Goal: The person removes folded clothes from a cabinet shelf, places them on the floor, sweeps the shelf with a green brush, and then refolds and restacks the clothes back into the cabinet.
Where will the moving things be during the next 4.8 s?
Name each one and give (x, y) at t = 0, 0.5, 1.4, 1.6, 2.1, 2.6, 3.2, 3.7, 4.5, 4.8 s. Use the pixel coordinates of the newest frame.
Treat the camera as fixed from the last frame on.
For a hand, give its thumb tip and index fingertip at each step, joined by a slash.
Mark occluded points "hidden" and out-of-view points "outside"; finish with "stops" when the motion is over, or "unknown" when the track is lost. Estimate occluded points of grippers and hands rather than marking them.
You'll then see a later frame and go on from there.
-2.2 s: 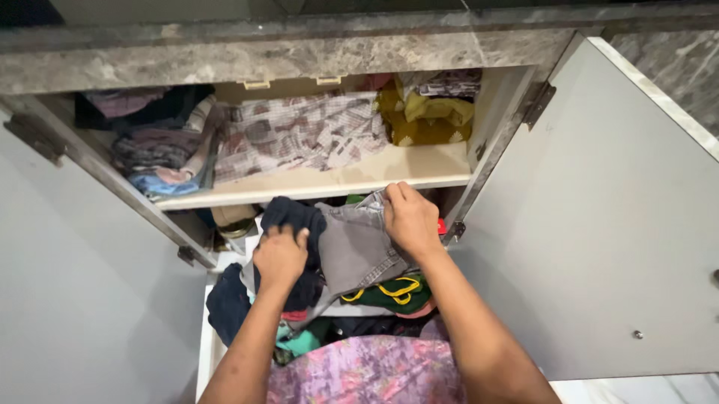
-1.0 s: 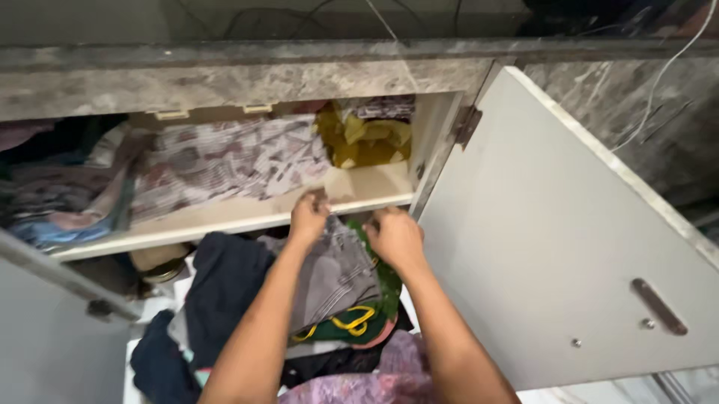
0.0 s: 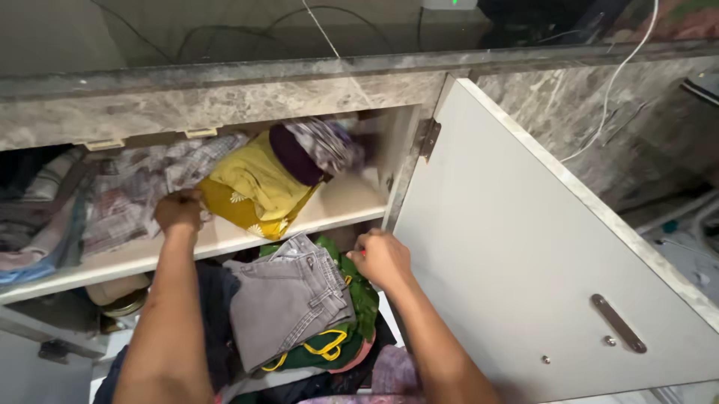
mustard cloth with white motifs: (238, 208) (202, 213) stops
dark maroon garment: (292, 155) (307, 165) (242, 258) (209, 289) outside stops
white floral print garment: (328, 146) (330, 187) (330, 187) (330, 187) (330, 187) (330, 187) (324, 170) (163, 246) (203, 299) (200, 297)
left hand: (195, 194)/(192, 194) (319, 186)/(300, 201) (210, 276)/(217, 275) (179, 289)/(181, 297) (228, 283)/(211, 257) (255, 319)/(238, 280) (233, 284)/(206, 259) (132, 271)/(107, 247) (254, 302)/(236, 268) (225, 289)/(206, 263)
right hand: (349, 256)/(360, 252) (341, 249)/(355, 218) (331, 243)/(350, 227) (311, 257)/(326, 239) (307, 278)/(319, 247) (323, 224)/(325, 204) (324, 194)/(329, 173) (230, 249)/(215, 226) (266, 245)/(261, 224) (263, 233)/(261, 205)

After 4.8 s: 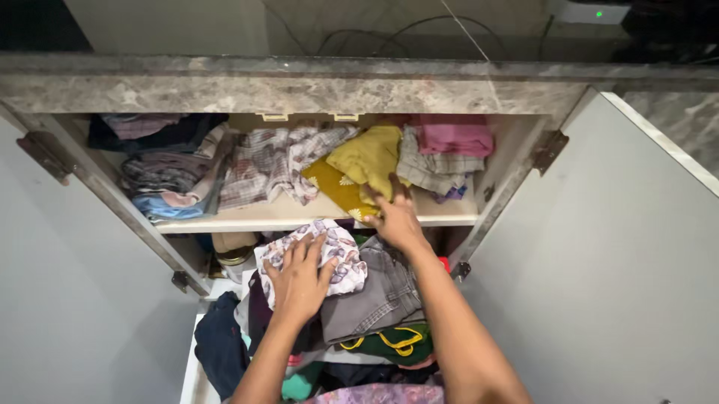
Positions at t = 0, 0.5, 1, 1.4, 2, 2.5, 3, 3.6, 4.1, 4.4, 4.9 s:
plain yellow garment: (368, 158) (370, 164) (326, 248) (311, 260) (328, 269) (198, 256) (222, 282) (201, 287) stops
white floral print garment: (312, 263) (316, 262) (261, 269) (261, 269) (261, 269) (261, 269) (261, 269) (332, 256) (234, 280) (201, 332) (201, 332)
left hand: (334, 260)/(321, 235) (298, 241)/(297, 232) (269, 228)/(309, 222) (253, 231)/(302, 223) (301, 241)/(314, 231) (200, 247)/(163, 224) (259, 266)/(239, 254) (310, 261)/(258, 242) (216, 262)/(172, 238) (296, 278)/(273, 257) (290, 228)/(290, 218)
right hand: (367, 219)/(370, 193) (410, 186)/(406, 171) (376, 213)/(350, 204) (353, 268)/(315, 199) (383, 299)/(356, 268) (375, 259)/(371, 233) (389, 249)/(387, 221) (387, 233)/(399, 214) (380, 235)/(396, 210) (361, 254)/(353, 201) (363, 206)/(344, 186)

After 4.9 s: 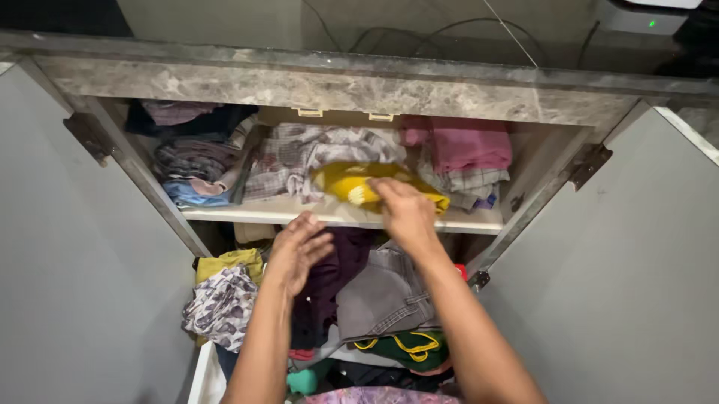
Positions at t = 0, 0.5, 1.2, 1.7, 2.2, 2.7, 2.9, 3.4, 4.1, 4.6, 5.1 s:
mustard cloth with white motifs: (371, 186) (266, 225) (246, 264) (250, 288) stops
folded pink garment: (471, 147) (471, 147) (471, 147) (471, 147) (455, 156) (430, 176) (430, 176) (430, 185) (432, 180) (332, 231) (211, 239)
white checked garment: (466, 185) (466, 185) (466, 185) (465, 182) (450, 193) (435, 223) (435, 223) (435, 223) (435, 223) (435, 223) (405, 206)
left hand: (312, 220)/(312, 211) (243, 237)/(224, 199) (269, 273)/(270, 264) (323, 251)/(327, 238) (331, 248)/(329, 233) (343, 253)/(349, 244) (343, 254)/(354, 246) (354, 258)/(364, 252) (352, 254)/(359, 248) (313, 232)/(304, 210) (203, 251)/(152, 261)
right hand: (388, 204)/(371, 183) (308, 256)/(304, 232) (422, 207)/(428, 207) (452, 199)/(449, 191) (406, 196)/(399, 200) (434, 178)/(441, 170) (475, 211)/(472, 212) (437, 195)/(465, 206) (436, 188)/(449, 182) (370, 214)/(361, 198) (400, 208)/(410, 196)

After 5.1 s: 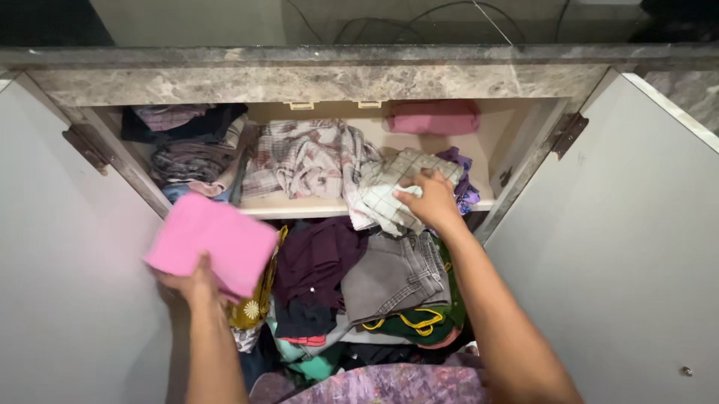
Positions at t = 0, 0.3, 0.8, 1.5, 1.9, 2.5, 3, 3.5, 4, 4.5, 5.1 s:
folded pink garment: (213, 244) (234, 254) (252, 236) stops
white checked garment: (402, 189) (406, 187) (406, 184) (298, 206) (152, 205) (229, 246) (221, 265) (211, 299) stops
purple cartoon print garment: (461, 182) (461, 182) (461, 182) (461, 182) (461, 182) (461, 182) (461, 182) (433, 193) (406, 184) (290, 231) (215, 271)
left hand: (207, 256)/(157, 271) (256, 262)/(230, 252) (322, 241)/(319, 232) (301, 220)/(305, 210) (194, 224)/(157, 203) (230, 259)/(217, 258) (253, 254)/(221, 249) (257, 232)/(240, 224) (293, 224)/(290, 209) (279, 227)/(269, 212) (265, 265)/(249, 253)
right hand: (397, 197)/(406, 184) (397, 210)/(409, 183) (429, 188)/(430, 165) (330, 268)/(318, 235) (344, 224)/(347, 204) (389, 230)/(396, 206) (464, 205)/(466, 220) (440, 202)/(445, 197) (423, 176)/(424, 153) (338, 233)/(332, 198) (372, 206)/(366, 200)

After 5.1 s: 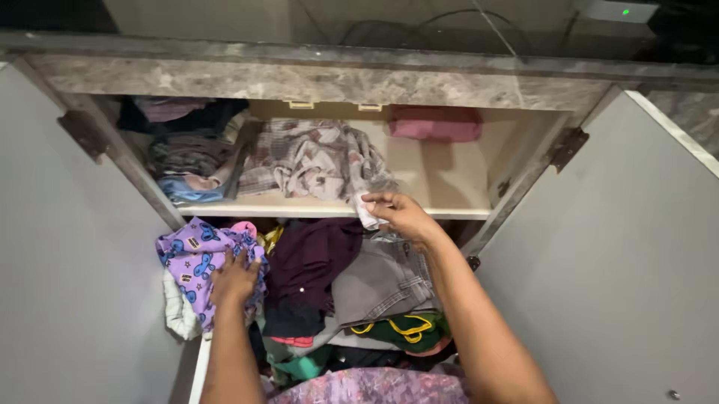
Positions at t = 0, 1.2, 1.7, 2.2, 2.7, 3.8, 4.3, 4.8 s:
folded pink garment: (435, 123) (435, 123) (435, 123) (435, 123) (439, 134) (433, 152) (399, 218) (392, 240)
pink plaid cloth: hidden hidden hidden hidden hidden hidden (397, 168) (392, 183)
left hand: (259, 261)/(244, 249) (349, 264)/(348, 234) (368, 265)/(369, 225) (385, 246)/(388, 214) (412, 148)/(400, 131) (402, 138)/(403, 129) (347, 204)/(356, 190) (355, 243)/(344, 219)
right hand: (369, 208)/(363, 201) (370, 210)/(375, 209) (436, 222)/(445, 193) (513, 89)/(570, 41) (522, 61)/(562, 41) (535, 61)/(559, 42) (537, 64)/(574, 34) (524, 82)/(550, 39)

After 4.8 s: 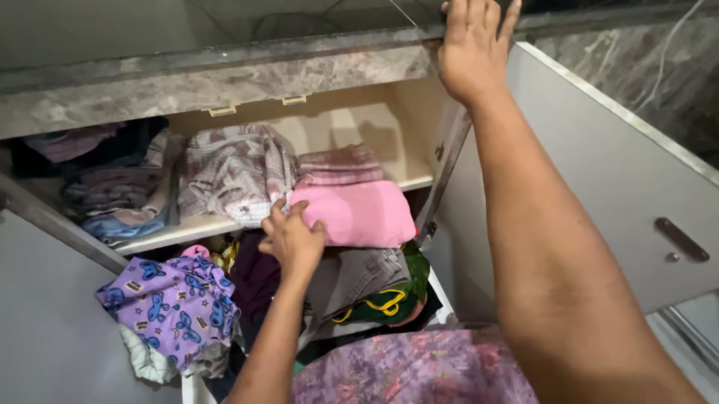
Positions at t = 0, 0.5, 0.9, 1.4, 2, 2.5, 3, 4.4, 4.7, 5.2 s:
folded pink garment: (353, 214) (365, 203) (365, 203) (365, 203) (365, 203) (365, 203) (367, 186) (284, 209) (205, 193) (150, 227)
pink plaid cloth: (339, 165) (339, 165) (352, 158) (353, 160) (353, 157) (281, 152) (218, 244) (205, 271) stops
left hand: (319, 227)/(304, 206) (328, 203)/(317, 210) (344, 172)/(349, 151) (326, 167)/(324, 145) (340, 169)/(344, 155) (257, 194)/(246, 170) (249, 262)/(214, 234) (270, 235)/(246, 201) (185, 222)/(188, 206) (123, 259)/(131, 237)
right hand: (438, 43)/outside (375, 236)/(366, 190) (357, 251)/(350, 201) (357, 246)/(358, 200) (360, 242)/(357, 201) (355, 238)/(354, 200) (374, 212)/(373, 183) (343, 221)/(330, 183) (332, 235)/(339, 204) (338, 228)/(354, 208)

